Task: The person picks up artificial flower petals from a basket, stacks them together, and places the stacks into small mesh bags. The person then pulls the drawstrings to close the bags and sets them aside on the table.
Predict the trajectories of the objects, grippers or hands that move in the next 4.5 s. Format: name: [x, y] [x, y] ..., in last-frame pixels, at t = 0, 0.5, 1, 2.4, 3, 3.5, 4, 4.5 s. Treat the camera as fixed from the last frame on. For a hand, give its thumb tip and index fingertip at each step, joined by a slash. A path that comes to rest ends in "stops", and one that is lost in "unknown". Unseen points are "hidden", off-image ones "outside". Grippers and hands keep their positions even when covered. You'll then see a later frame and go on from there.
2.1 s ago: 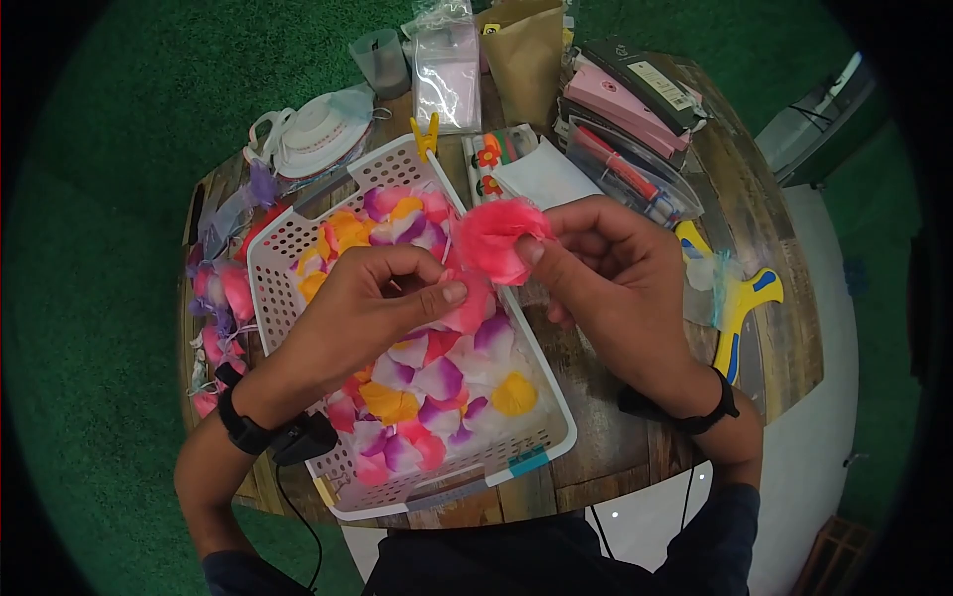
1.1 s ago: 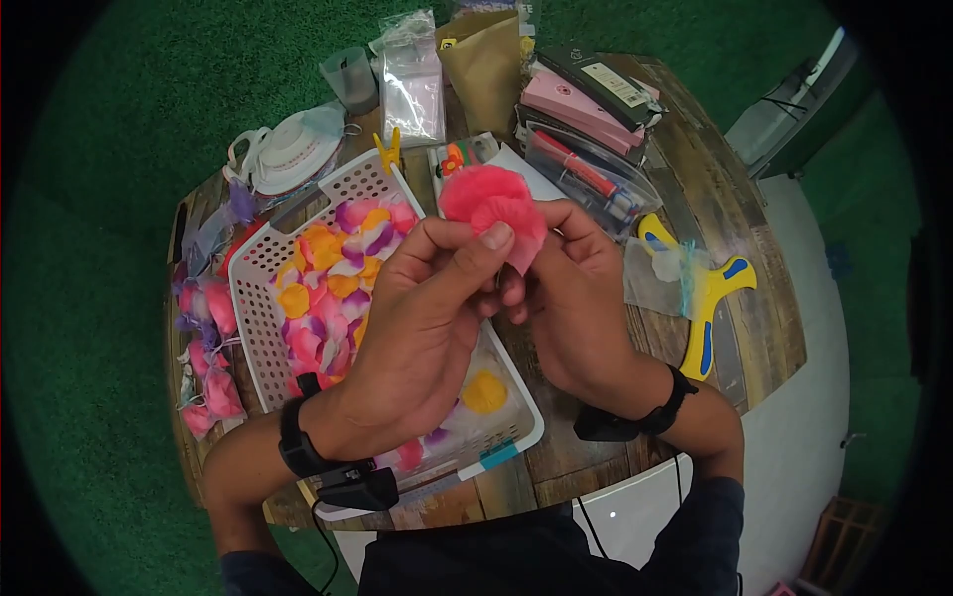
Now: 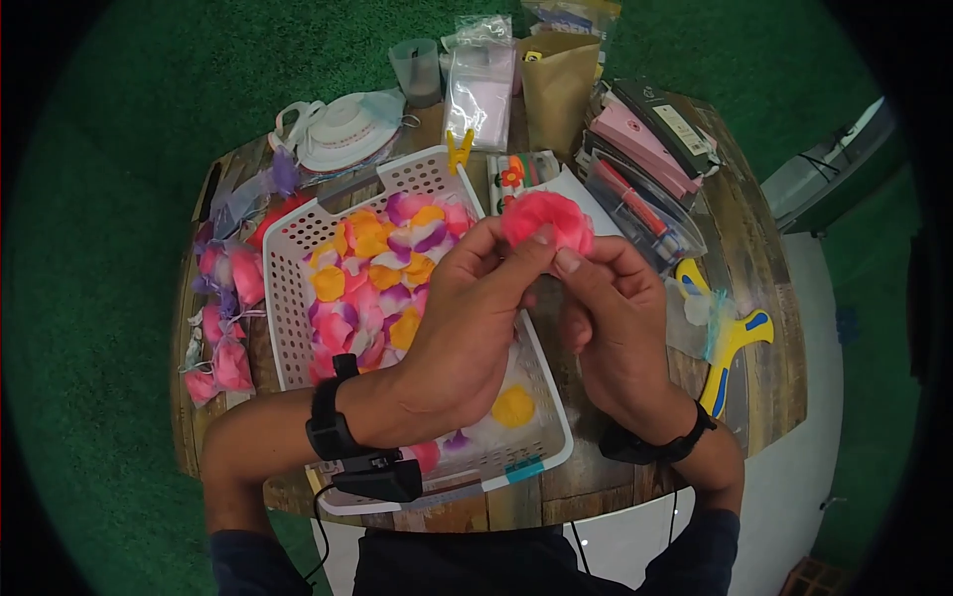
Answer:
stack of pink fabric petals: [546, 223] [529, 236] [529, 248] [537, 243] [547, 236] [545, 239] [546, 240] hidden
left hand: [541, 229]/[548, 226] [533, 251]/[542, 231] [524, 241]/[535, 239] [443, 337]/[457, 303] [451, 344]/[467, 321] [443, 318]/[440, 307] [438, 308]/[443, 296] [453, 343]/[457, 321]
right hand: [574, 257]/[571, 259] [559, 263]/[556, 255] [549, 264]/[548, 262] [556, 250]/[540, 254] [567, 245]/[550, 247] stops

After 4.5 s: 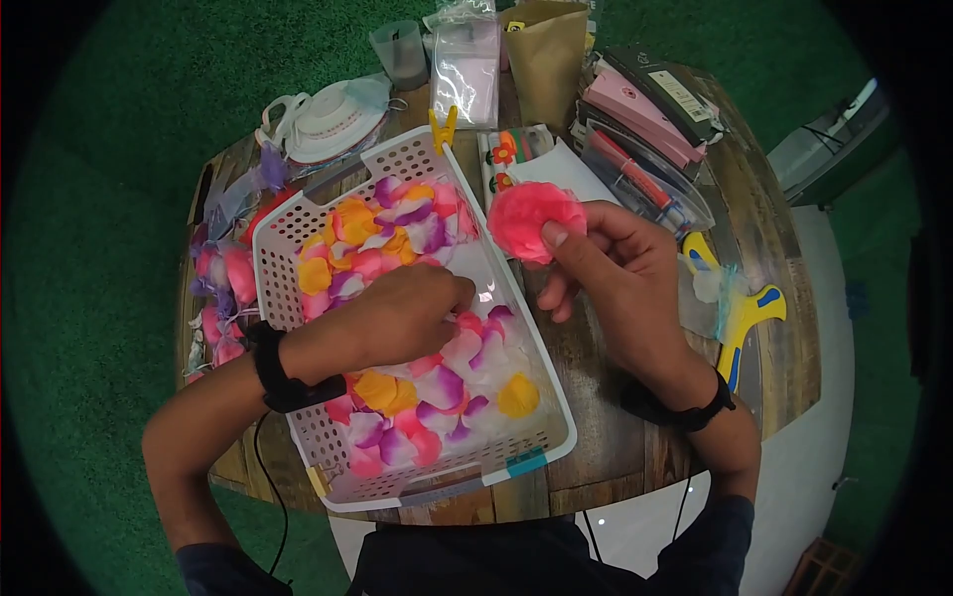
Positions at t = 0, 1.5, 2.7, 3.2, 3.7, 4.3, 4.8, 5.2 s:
stack of pink fabric petals: hidden [493, 323] [607, 190] [578, 212] [568, 203] [527, 248] [504, 243] [495, 239]
pink fabric petal: hidden [450, 275] [598, 233] hidden hidden hidden hidden hidden
left hand: [448, 331]/[452, 308] [449, 297]/[442, 284] [593, 248]/[597, 217] [575, 233]/[562, 201] [560, 226]/[555, 202] [536, 273]/[534, 235] [497, 241]/[505, 226] [499, 247]/[501, 229]

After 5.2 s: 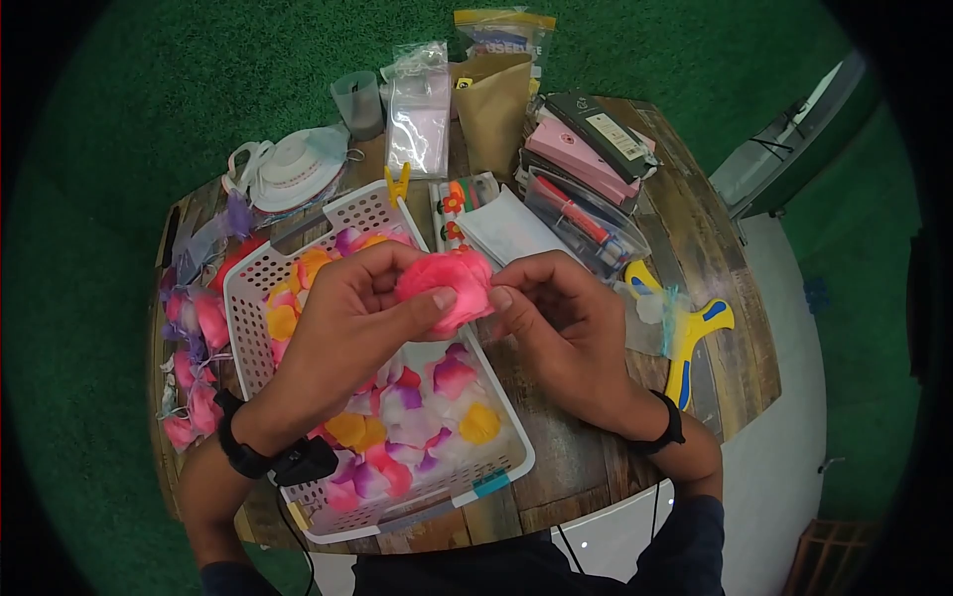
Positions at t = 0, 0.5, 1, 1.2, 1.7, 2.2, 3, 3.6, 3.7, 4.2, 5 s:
stack of pink fabric petals: [445, 288] [446, 290] [441, 296] [448, 310] [454, 303] [456, 345] [444, 320] [457, 325] [460, 325] [463, 318] [449, 319]
left hand: [449, 295]/[450, 279] [455, 314]/[449, 275] [457, 335]/[451, 278] [465, 351]/[458, 283] [462, 345]/[458, 279] [453, 374]/[492, 297] [444, 349]/[439, 291] [461, 356]/[454, 309] [462, 357]/[453, 312] [472, 332]/[467, 310] [437, 327]/[445, 288]
right hand: [496, 298]/[494, 288] [503, 296]/[492, 276] [492, 323]/[486, 295] [494, 324]/[488, 298] [476, 338]/[488, 273] [480, 330]/[478, 303] [475, 324]/[482, 266] [486, 307]/[490, 296] [489, 302]/[493, 292] [495, 319]/[504, 302] [473, 331]/[463, 303]

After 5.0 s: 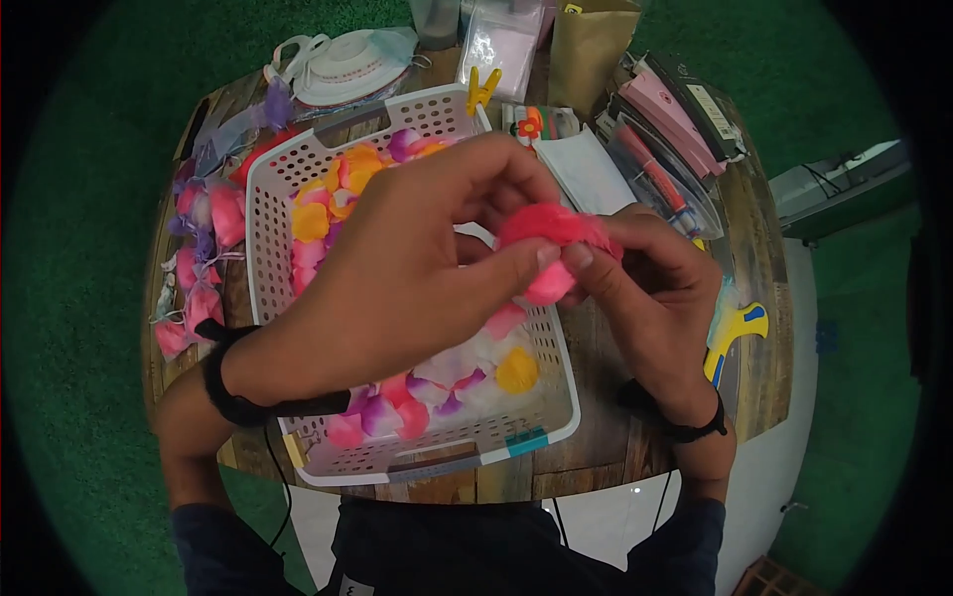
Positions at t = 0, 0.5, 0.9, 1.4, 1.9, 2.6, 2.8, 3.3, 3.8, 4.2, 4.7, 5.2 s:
stack of pink fabric petals: [551, 243] [422, 230] [246, 197] [230, 125] [283, 156] [296, 151] [270, 149] [269, 135] [271, 138] [243, 140] [245, 137] [290, 218]
left hand: [541, 249]/[556, 205] [398, 242]/[449, 204] [192, 208]/[259, 164] [205, 134]/[245, 120] [265, 148]/[296, 150] [283, 148]/[315, 143] [256, 149]/[289, 139] [240, 157]/[275, 120] [255, 160]/[281, 132] [232, 158]/[260, 122] [233, 157]/[261, 122] [275, 223]/[305, 205]
right hand: [573, 264]/[567, 228] [430, 251]/[433, 204] [259, 202]/[282, 153] [426, 182]/[432, 169] [467, 180]/[460, 177] [281, 138]/[283, 151] [288, 150]/[290, 162] [291, 125]/[298, 132] [278, 117]/[307, 90] [401, 176]/[407, 167] [452, 228]/[464, 215] [305, 167]/[270, 157]

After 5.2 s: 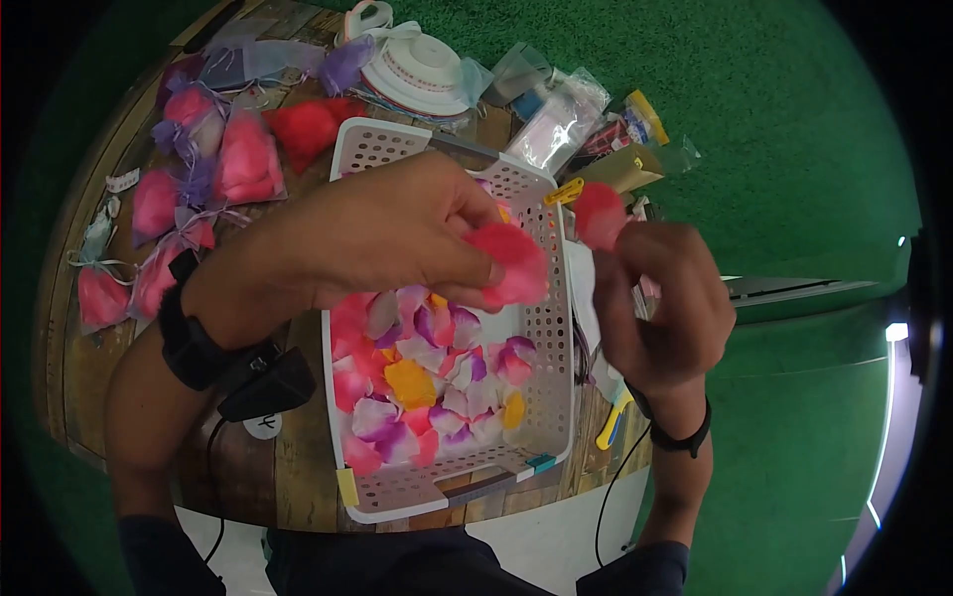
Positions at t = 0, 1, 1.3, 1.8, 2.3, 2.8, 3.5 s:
stack of pink fabric petals: [509, 264] [523, 283] [522, 271] [524, 268] [516, 295] [524, 290] [496, 62]
pink fabric petal: [599, 216] [546, 278] [549, 266] [595, 280] [527, 317] hidden hidden
left hand: [506, 265]/[518, 256] [542, 303]/[528, 301] [531, 304]/[529, 292] [515, 295]/[531, 261] [519, 332]/[516, 313] [555, 330]/[533, 319] [487, 53]/[492, 45]
right hand: [604, 261]/[612, 246] [555, 328]/[541, 311] [559, 321]/[549, 303] [590, 325]/[600, 309] [549, 350]/[549, 347] [558, 347]/[558, 338] [518, 232]/[513, 220]

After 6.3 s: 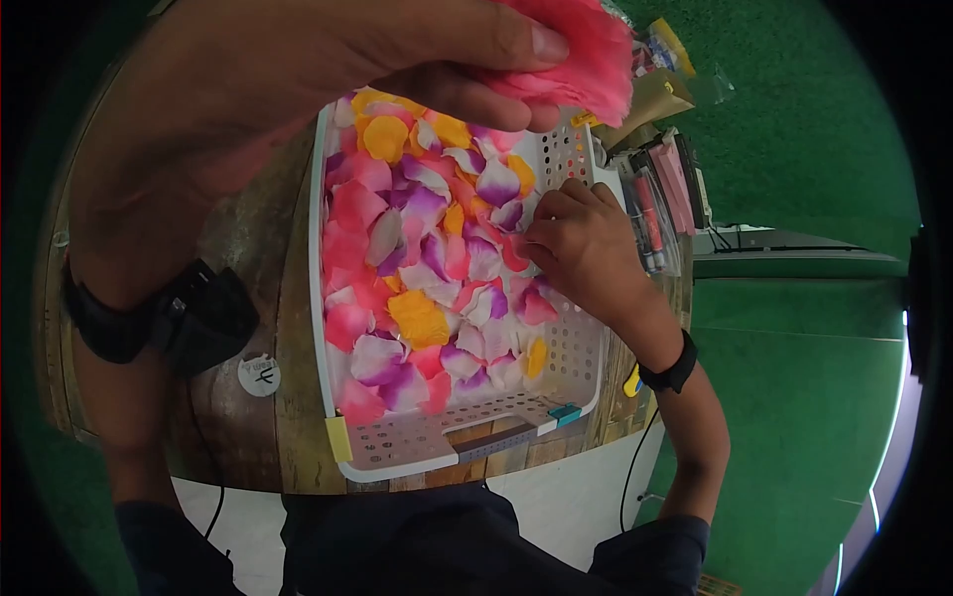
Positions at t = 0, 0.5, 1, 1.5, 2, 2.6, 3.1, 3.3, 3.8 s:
stack of pink fabric petals: hidden hidden [504, 44] [543, 77] [549, 90] [554, 125] [558, 136] [568, 138] [586, 156]
pink fabric petal: [514, 250] [528, 271] [595, 252] [583, 114] [586, 136] hidden hidden hidden hidden
right hand: [537, 254]/[538, 241] [548, 261]/[551, 250] [592, 253]/[587, 228] [584, 131]/[586, 137] [601, 151]/[610, 170] [584, 158]/[599, 154] [576, 171]/[603, 170] [604, 161]/[638, 156] [603, 174]/[625, 165]

